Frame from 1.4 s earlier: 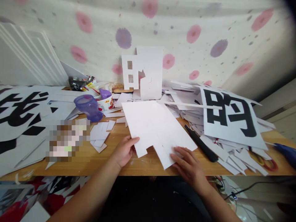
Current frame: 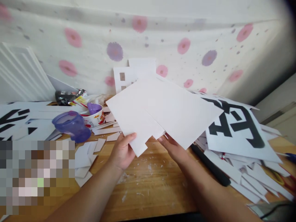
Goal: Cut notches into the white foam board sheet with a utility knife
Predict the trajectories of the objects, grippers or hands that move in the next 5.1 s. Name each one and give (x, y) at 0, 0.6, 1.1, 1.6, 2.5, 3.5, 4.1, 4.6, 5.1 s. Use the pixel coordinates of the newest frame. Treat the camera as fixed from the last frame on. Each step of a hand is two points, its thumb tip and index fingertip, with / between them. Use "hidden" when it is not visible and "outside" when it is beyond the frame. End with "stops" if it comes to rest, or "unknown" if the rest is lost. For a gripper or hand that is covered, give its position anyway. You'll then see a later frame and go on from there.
white foam board sheet: (162, 111) (166, 111) (154, 106) (159, 107) (145, 101) (138, 103) (139, 104) (142, 103) (140, 103)
small rectangular foam offcut: hidden hidden (158, 140) (152, 148) stops
left hand: (138, 132)/(136, 123) (140, 133)/(138, 124) (133, 129)/(131, 119) (141, 132)/(136, 121) (103, 140)/(129, 119) (133, 129)/(134, 124) (133, 130)/(134, 130) (124, 127)/(123, 123) (124, 126)/(121, 125)

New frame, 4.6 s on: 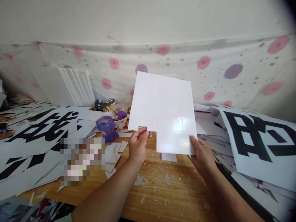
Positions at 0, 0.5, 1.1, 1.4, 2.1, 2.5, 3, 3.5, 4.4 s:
white foam board sheet: (163, 112) (162, 112) (166, 109) (166, 105) (172, 105) (165, 111) (161, 113) (163, 113) (186, 100)
left hand: (148, 131)/(146, 129) (148, 131)/(145, 130) (147, 130)/(143, 129) (144, 129)/(143, 131) (150, 131)/(151, 134) (153, 133)/(151, 132) (154, 133)/(152, 133) (155, 135)/(153, 135) (172, 166)/(175, 155)
right hand: (190, 136)/(187, 136) (188, 137)/(186, 135) (190, 138)/(187, 137) (190, 139)/(188, 138) (193, 136)/(191, 135) (189, 137)/(187, 136) (187, 138)/(185, 137) (188, 138)/(187, 137) (202, 133)/(200, 133)

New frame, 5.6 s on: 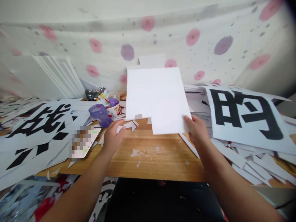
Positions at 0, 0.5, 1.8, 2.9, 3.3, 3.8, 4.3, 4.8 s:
white foam board sheet: (156, 100) (157, 134) (160, 147) (155, 139) stops
black utility knife: (205, 146) (205, 146) (205, 146) (206, 143) (170, 149) (182, 142) (176, 139) (162, 147)
left hand: (123, 126)/(124, 121) (133, 152)/(133, 144) (131, 154)/(136, 150) (147, 170)/(155, 159) (148, 168)/(155, 159) stops
right hand: (184, 116)/(184, 117) (184, 148)/(183, 142) (189, 152)/(188, 144) (204, 141)/(204, 132) (177, 143)/(175, 138) (180, 139)/(178, 135) (172, 138)/(173, 141) (160, 148)/(160, 141)

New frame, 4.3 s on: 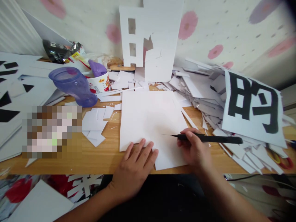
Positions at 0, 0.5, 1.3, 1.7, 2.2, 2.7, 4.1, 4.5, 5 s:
black utility knife: (208, 139) (186, 150) (180, 153) (178, 157) (182, 165) (187, 177) (239, 213) (188, 147) (178, 142)
left hand: (149, 162)/(157, 152) (150, 163)/(157, 151) (150, 163)/(155, 152) (150, 162)/(155, 151) (149, 162)/(155, 152) (148, 163)/(156, 152) (144, 166)/(155, 152) (148, 165)/(157, 148) (151, 162)/(156, 147)
right hand: (187, 131)/(184, 133) (166, 141)/(166, 132) (162, 143)/(162, 134) (163, 146)/(161, 137) (167, 153)/(164, 143) (172, 162)/(168, 151) (203, 190)/(202, 175) (168, 140)/(168, 131) (161, 135)/(160, 126)

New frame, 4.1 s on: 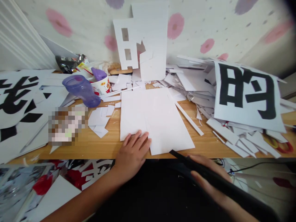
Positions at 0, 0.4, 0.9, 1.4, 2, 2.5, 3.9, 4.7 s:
black utility knife: (220, 184) (172, 130) (164, 127) (161, 126) (161, 131) (163, 136) (233, 177) (208, 127)
left hand: (142, 154)/(151, 141) (145, 152)/(152, 137) (147, 149)/(151, 136) (147, 148)/(151, 137) (146, 148)/(151, 136) (146, 155)/(152, 136) (145, 155)/(146, 135) (126, 124)/(123, 115)
right hand: (191, 169)/(190, 157) (159, 128)/(158, 120) (154, 125)/(153, 118) (152, 125)/(151, 117) (154, 128)/(151, 120) (156, 133)/(153, 125) (201, 155)/(201, 144) (173, 153)/(169, 145)

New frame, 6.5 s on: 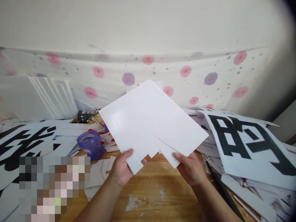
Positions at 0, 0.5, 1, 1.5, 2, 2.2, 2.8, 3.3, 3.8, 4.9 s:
white foam board sheet: (152, 122) (153, 120) (145, 123) (144, 124) (148, 127) (148, 123) (160, 134) (159, 169) (157, 172) (157, 172)
black utility knife: (222, 190) (222, 190) (222, 190) (222, 190) (222, 190) (222, 190) (222, 190) (222, 190) (226, 188) (183, 179)
left hand: (135, 149)/(135, 145) (133, 151)/(134, 143) (129, 161)/(144, 143) (105, 174)/(142, 152) (145, 152)/(145, 153) (144, 153)/(143, 157) (147, 157)/(146, 155) (125, 199)/(119, 180) (126, 211)/(125, 196) outside/(162, 204)
right hand: (175, 153)/(172, 141) (176, 156)/(175, 142) (176, 155)/(173, 147) (173, 156)/(168, 151) (158, 169)/(156, 155) (157, 169)/(155, 157) (179, 164)/(180, 160) (206, 192)/(201, 192) (229, 193)/(228, 181) (175, 180)/(174, 174)

